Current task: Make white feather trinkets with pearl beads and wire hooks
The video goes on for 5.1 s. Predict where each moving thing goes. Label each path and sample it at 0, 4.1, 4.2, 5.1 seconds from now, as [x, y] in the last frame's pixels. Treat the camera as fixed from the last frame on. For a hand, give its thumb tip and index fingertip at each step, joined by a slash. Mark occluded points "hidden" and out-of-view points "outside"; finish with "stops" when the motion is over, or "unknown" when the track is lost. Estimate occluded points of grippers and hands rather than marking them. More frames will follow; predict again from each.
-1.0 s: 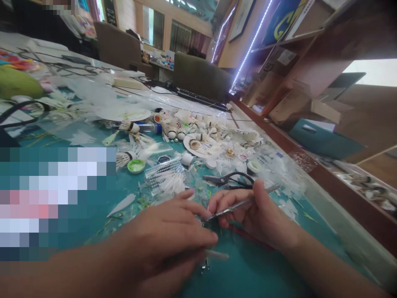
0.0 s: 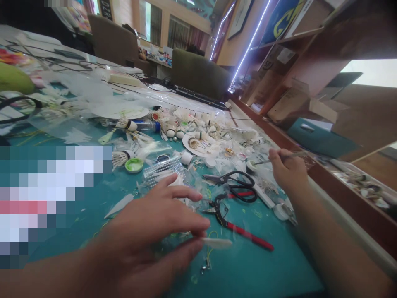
white feather trinket with gold wire: [216, 243] [198, 197] [197, 196] [207, 217]
thin gray paintbrush: [278, 159] hidden [223, 225] [231, 245]
left hand: [187, 237]/[204, 234] [193, 200]/[192, 193] [193, 200]/[192, 192] [196, 220]/[196, 177]

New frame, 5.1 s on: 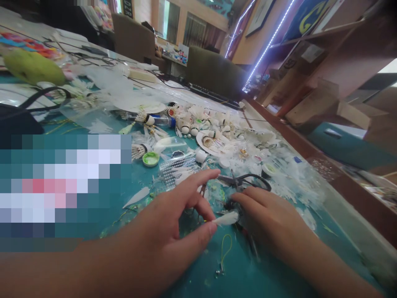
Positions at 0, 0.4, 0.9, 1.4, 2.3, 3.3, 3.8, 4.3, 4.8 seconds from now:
white feather trinket with gold wire: [226, 219] [253, 281] [258, 282] [247, 257] [231, 226] [245, 264] [250, 270] [246, 279] [241, 283]
left hand: [214, 221]/[214, 176] [241, 284]/[249, 214] [238, 282]/[249, 206] [231, 260]/[230, 192] [217, 225]/[224, 196] [227, 262]/[232, 208] [239, 277]/[243, 216] [226, 275]/[243, 241] [216, 275]/[232, 277]
right hand: [247, 208]/[231, 200] [245, 233]/[231, 231] [226, 236]/[223, 224] [235, 219]/[230, 208] [234, 205]/[231, 204] [247, 215]/[236, 214] [242, 214]/[238, 218] [246, 233]/[249, 242] [244, 242]/[250, 250]

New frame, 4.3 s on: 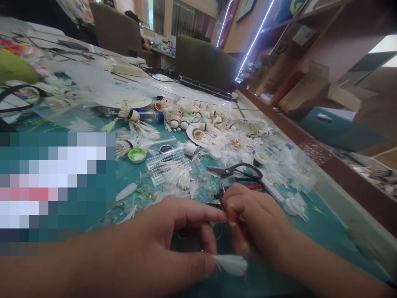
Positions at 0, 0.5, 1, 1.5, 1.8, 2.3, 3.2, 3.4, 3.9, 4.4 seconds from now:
white feather trinket with gold wire: [230, 264] [226, 268] [223, 272] [224, 282] [221, 233] [215, 225] [219, 232] stops
left hand: [211, 262]/[229, 229] [202, 262]/[218, 263] [200, 264]/[225, 238] [200, 280]/[215, 281] [205, 234]/[214, 212] [203, 230]/[218, 206] [205, 236]/[223, 214] [203, 236]/[219, 213] stops
right hand: [233, 220]/[234, 229] [231, 229]/[235, 237] [230, 232]/[232, 237] [235, 222]/[241, 226] [241, 199]/[244, 208] [230, 231]/[230, 237] [236, 226]/[237, 229] [237, 226]/[240, 231] [240, 224]/[243, 226] [240, 227]/[241, 230]

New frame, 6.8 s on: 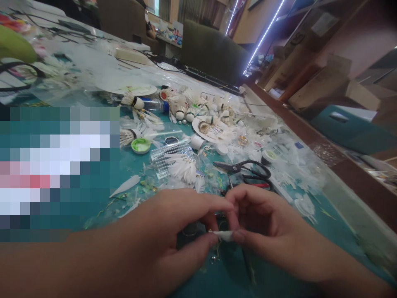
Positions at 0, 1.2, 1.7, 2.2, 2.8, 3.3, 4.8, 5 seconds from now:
white feather trinket with gold wire: [223, 236] [231, 267] [233, 245] [229, 246] [235, 255] [235, 239] stops
strip of pearl beads: hidden [246, 210] [255, 201] [238, 198] hidden hidden [231, 198] [232, 194]
left hand: [209, 235]/[229, 238] [211, 266]/[253, 201] [213, 238]/[238, 165] [206, 245]/[249, 187] [209, 252]/[253, 222] [216, 237]/[233, 245] [212, 232]/[228, 215] [213, 235]/[234, 209]
right hand: [224, 237]/[226, 221] [233, 219]/[230, 199] [243, 204]/[250, 209] [237, 202]/[233, 206] [232, 211]/[230, 220] [228, 216]/[228, 225] [237, 194]/[235, 194] [237, 191]/[231, 188]

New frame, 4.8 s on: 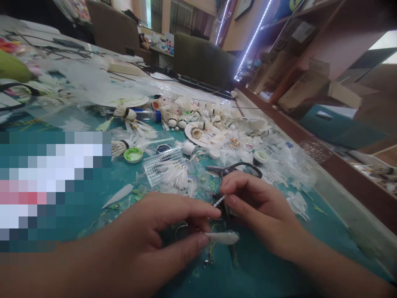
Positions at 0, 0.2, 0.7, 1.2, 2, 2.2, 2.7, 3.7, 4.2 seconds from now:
white feather trinket with gold wire: [223, 238] [224, 239] [219, 235] [223, 250] [223, 254] [224, 256] [228, 259] [227, 275] [222, 256]
strip of pearl beads: [219, 201] [220, 197] [219, 207] [215, 213] [221, 191] [226, 191] [230, 188] [220, 205] [215, 213]
left hand: [202, 236]/[216, 218] [202, 238]/[221, 211] [203, 230]/[214, 183] [206, 245]/[227, 217] [208, 250]/[227, 185] [210, 251]/[234, 185] [211, 252]/[235, 188] [204, 265]/[224, 214] [212, 247]/[218, 249]
right hand: [225, 196]/[223, 197] [224, 194]/[220, 191] [225, 200]/[228, 206] [220, 205]/[228, 211] [216, 214]/[213, 216] [213, 212]/[211, 213] [221, 216]/[232, 211] [233, 194]/[227, 196] [223, 229]/[212, 226]

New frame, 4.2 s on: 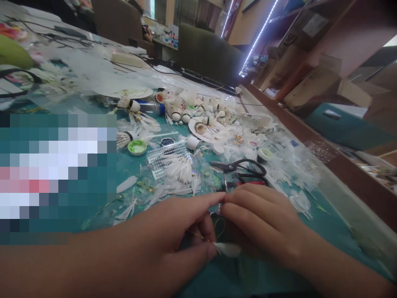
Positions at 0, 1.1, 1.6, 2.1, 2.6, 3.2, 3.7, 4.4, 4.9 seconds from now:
white feather trinket with gold wire: [227, 249] hidden [228, 264] [227, 263] [228, 269] [227, 267] [222, 241] [217, 215] [214, 214]
strip of pearl beads: [220, 207] hidden [226, 240] [226, 246] [226, 250] [226, 243] [218, 222] [210, 198] [210, 199]
right hand: [227, 223]/[217, 219] [239, 213]/[239, 224] [235, 232]/[225, 239] [229, 243]/[233, 251] [236, 238]/[245, 249] [236, 227]/[248, 234] [253, 167]/[256, 174] [231, 202]/[231, 207] [228, 212]/[221, 221]

